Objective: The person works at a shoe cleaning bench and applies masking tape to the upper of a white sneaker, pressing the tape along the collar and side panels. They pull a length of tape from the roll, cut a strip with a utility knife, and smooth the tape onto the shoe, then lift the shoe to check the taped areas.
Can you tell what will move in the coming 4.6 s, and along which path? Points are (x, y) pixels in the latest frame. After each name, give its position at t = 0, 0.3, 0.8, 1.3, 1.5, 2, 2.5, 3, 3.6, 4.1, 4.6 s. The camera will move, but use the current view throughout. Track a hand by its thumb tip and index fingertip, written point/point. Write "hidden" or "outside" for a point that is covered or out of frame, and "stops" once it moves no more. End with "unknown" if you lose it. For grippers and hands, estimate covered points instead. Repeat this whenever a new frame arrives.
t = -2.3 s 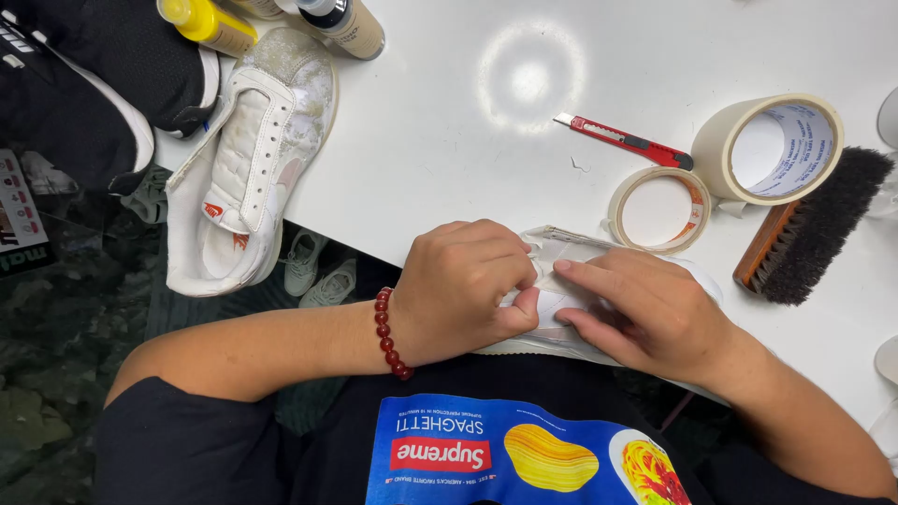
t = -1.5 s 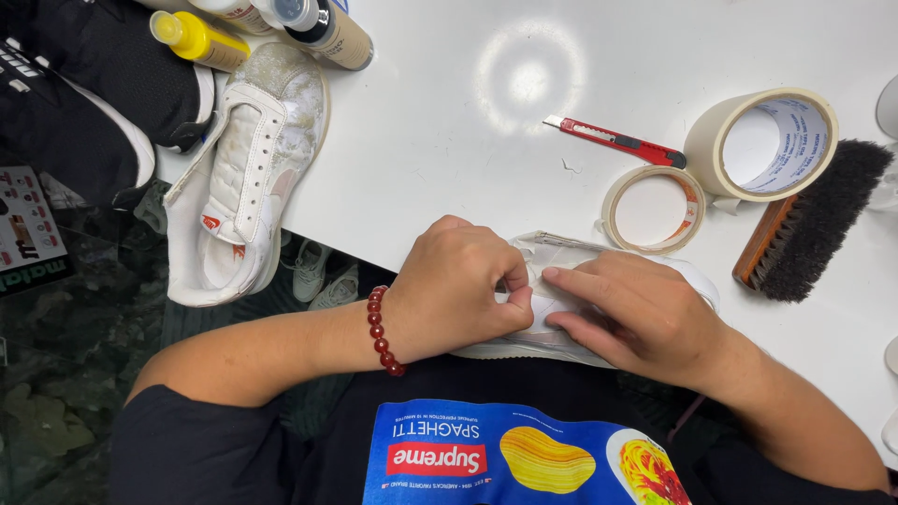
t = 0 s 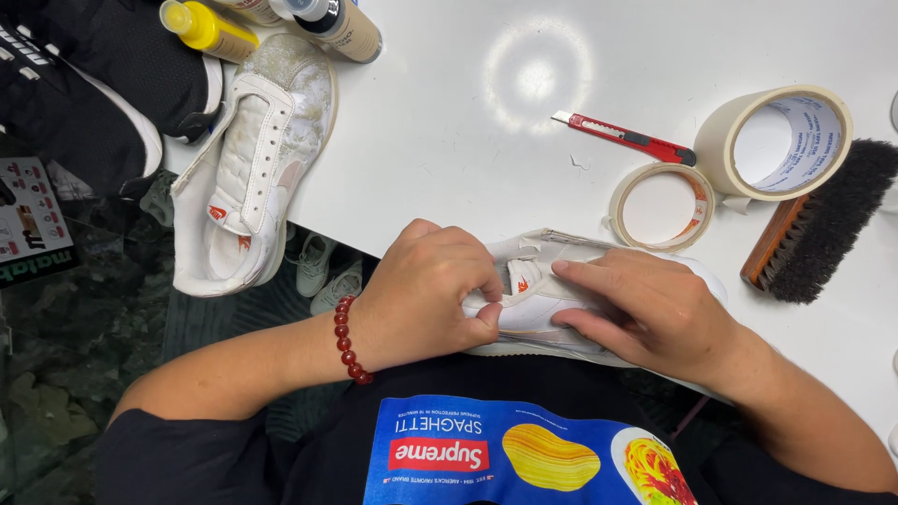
white sneaker with pink swoosh: (575, 299) (567, 298) (565, 298) (566, 298) (567, 298) (569, 298) (567, 298) (573, 271) (561, 267) (561, 272) (552, 272)
left hand: (493, 311)/(486, 305) (486, 307)/(488, 303) (498, 310)/(488, 304) (494, 300)/(489, 294) (501, 310)/(494, 304) (514, 308)/(500, 304) (507, 316)/(493, 308) (493, 322)/(498, 301) (486, 326)/(480, 305) (482, 324)/(459, 298) (466, 317)/(449, 300)
right hand: (561, 326)/(559, 265) (561, 325)/(561, 266) (560, 323)/(560, 265) (562, 323)/(565, 267) (560, 325)/(563, 268) (563, 325)/(562, 272) (562, 327)/(561, 274) (563, 323)/(568, 297) (514, 334)/(518, 311) (521, 331)/(520, 312) (495, 328)/(494, 307)

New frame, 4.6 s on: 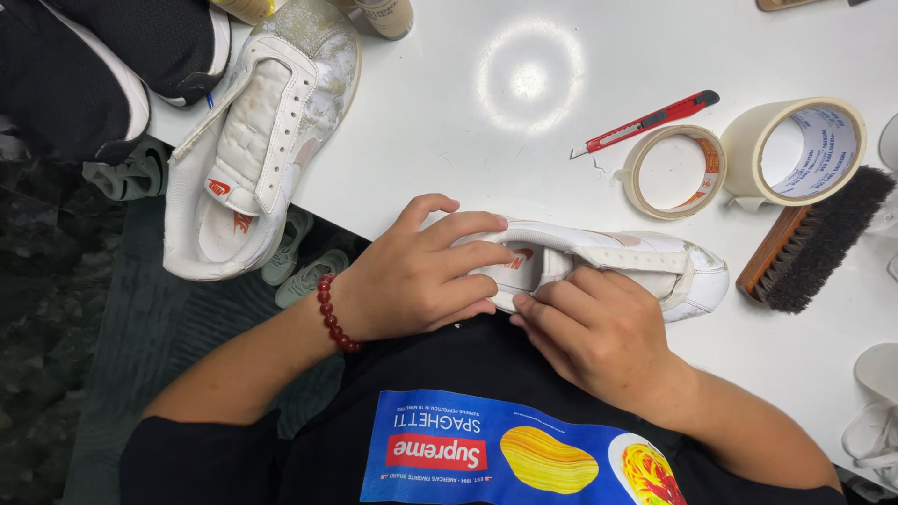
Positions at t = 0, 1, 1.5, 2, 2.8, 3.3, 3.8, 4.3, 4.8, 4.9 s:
white sneaker with pink swoosh: (582, 268) (582, 281) (594, 298) (595, 297) (606, 300) (608, 294) (618, 281) stops
left hand: (490, 309)/(475, 291) (540, 275)/(533, 253) (622, 260)/(603, 236) (670, 237)/(640, 229) (670, 241)/(645, 235) (655, 235)/(634, 227) (639, 224)/(608, 207) (653, 232)/(620, 210) (632, 219)/(600, 202) (630, 220)/(599, 204)
right hand: (518, 322)/(521, 300) (625, 305)/(611, 283) (640, 285)/(614, 277) (637, 268)/(635, 257) (629, 291)/(639, 289) (657, 303)/(632, 281) (700, 300)/(662, 276) (658, 303)/(658, 294) (690, 293)/(658, 273) (690, 295)/(660, 275)

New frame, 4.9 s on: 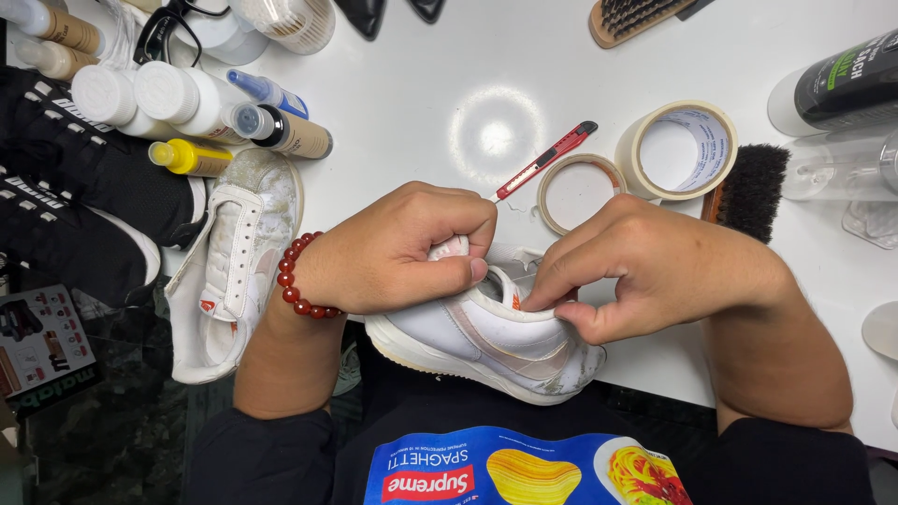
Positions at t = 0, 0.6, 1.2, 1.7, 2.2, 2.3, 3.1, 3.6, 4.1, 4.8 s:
white sneaker with pink swoosh: (491, 325) (486, 324) (502, 286) (488, 294) (472, 300) (475, 298) (470, 299) (474, 301) (447, 328) (451, 299)
left hand: (478, 275)/(458, 265) (474, 271)/(454, 261) (486, 315)/(435, 306) (428, 383)/(402, 358) (425, 361)/(427, 345) (428, 357)/(427, 344) (423, 365)/(413, 316) (419, 345)/(401, 280) (439, 379)/(410, 268) (401, 302)/(391, 229)
right hand: (569, 320)/(537, 309) (556, 320)/(537, 306) (502, 350)/(508, 323) (450, 369)/(457, 355) (453, 366)/(464, 351) (455, 361)/(466, 350) (473, 363)/(468, 335) (472, 354)/(474, 338) (492, 368)/(496, 349) outside

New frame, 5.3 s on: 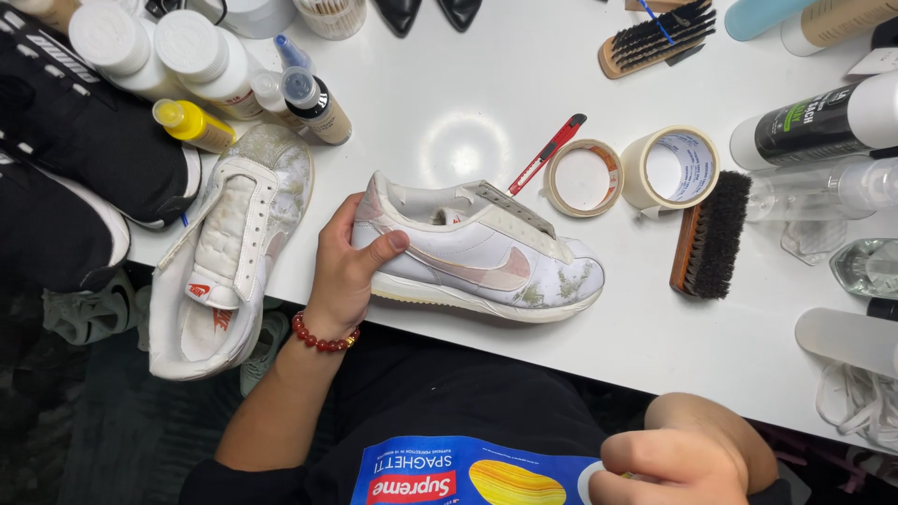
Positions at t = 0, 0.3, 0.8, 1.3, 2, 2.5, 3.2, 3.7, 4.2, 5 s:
white sneaker with pink swoosh: (474, 254) (466, 249) (445, 256) (469, 284) (491, 268) (492, 160) (497, 198) stops
narrow masking tape roll: (584, 178) (584, 178) (582, 185) (581, 188) (729, 290) (618, 199) (542, 243) (506, 334) (464, 366) (463, 263)
left hand: (405, 236)/(398, 198) (364, 226)/(374, 182) (374, 293)/(359, 201) (410, 345)/(404, 250) (443, 364)/(413, 320) (510, 292)/(506, 257) (557, 298)/(538, 261) (528, 389)/(523, 353) (487, 432)/(488, 392) (477, 289)/(475, 268)
right hand: (613, 453)/(619, 461) (612, 416)/(660, 434) (581, 156)/(573, 127) (581, 167)/(566, 157) (705, 236)/(701, 227) (577, 188)/(536, 178) (587, 217)/(596, 182) (551, 325)/(560, 305) (521, 357)/(511, 350) (562, 295)/(557, 294)

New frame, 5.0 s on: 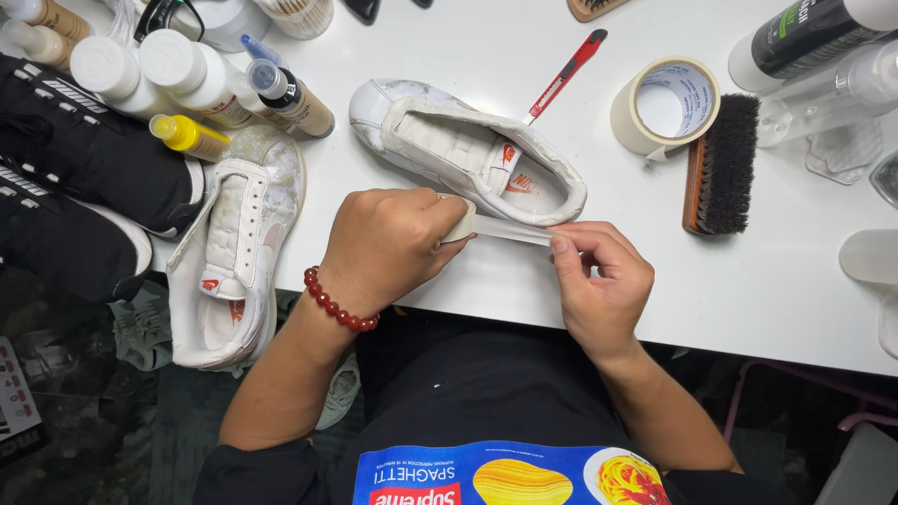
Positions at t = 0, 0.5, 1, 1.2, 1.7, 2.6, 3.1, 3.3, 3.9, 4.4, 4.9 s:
narrow masking tape roll: (452, 219) (451, 224) (446, 261) (454, 287) (476, 270) (452, 76) (516, 25) (515, 29) (516, 23) (490, 34) (505, 43)
red utility knife: (567, 76) (567, 76) (567, 76) (567, 76) (567, 76) outside (575, 31) (563, 36) (568, 35) (581, 9) (547, 54)
strip of masking tape: (512, 231) (516, 232) (517, 247) (514, 269) (498, 211) outside outside outside outside outside outside
left hand: (466, 238)/(458, 216) (484, 240)/(457, 222) (467, 259)/(469, 247) (471, 296)/(496, 260) (484, 297)/(516, 235) (455, 95)/outside (531, 62)/outside (527, 62)/outside (513, 65)/outside (483, 67)/outside (498, 86)/outside
right hand: (557, 234)/(553, 234) (563, 232)/(560, 234) (567, 239)/(565, 235) (558, 255)/(560, 247) (510, 193)/(513, 180) (597, 15)/outside (631, 36)/outside (613, 39)/outside (630, 43)/outside (605, 35)/outside (546, 81)/(544, 55)

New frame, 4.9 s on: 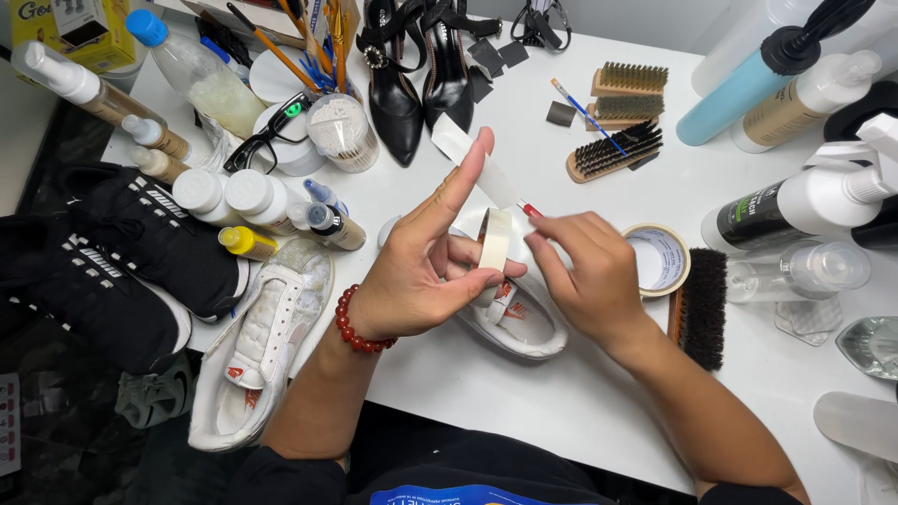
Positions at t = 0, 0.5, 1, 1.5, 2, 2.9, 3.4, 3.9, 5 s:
white sneaker with pink swoosh: (491, 300) (491, 300) (491, 300) (491, 300) (491, 300) (498, 415) (481, 418) (477, 417) (485, 411)
narrow masking tape roll: (492, 250) (537, 227) (539, 176) stops
red utility knife: (540, 219) (554, 244) stops
strip of masking tape: (474, 161) (443, 147) (422, 271) (463, 339) (487, 404) (534, 369) (516, 370) (526, 372) (532, 365)
left hand: (488, 271)/(480, 140) (492, 250)/(450, 130) (421, 341)/(397, 239) (440, 457)/(420, 329) (495, 485)/(455, 430) (487, 413)/(483, 372) (502, 387)/(499, 352) (516, 364)/(505, 372) (506, 361)/(510, 356)
right hand: (536, 247)/(536, 226) (538, 269)/(539, 221) (542, 206)/(534, 189) (496, 382)/(497, 350) (507, 427)/(508, 424) (574, 381)/(574, 397) (546, 382)/(557, 395) (549, 373)/(545, 375) (560, 374)/(553, 363)

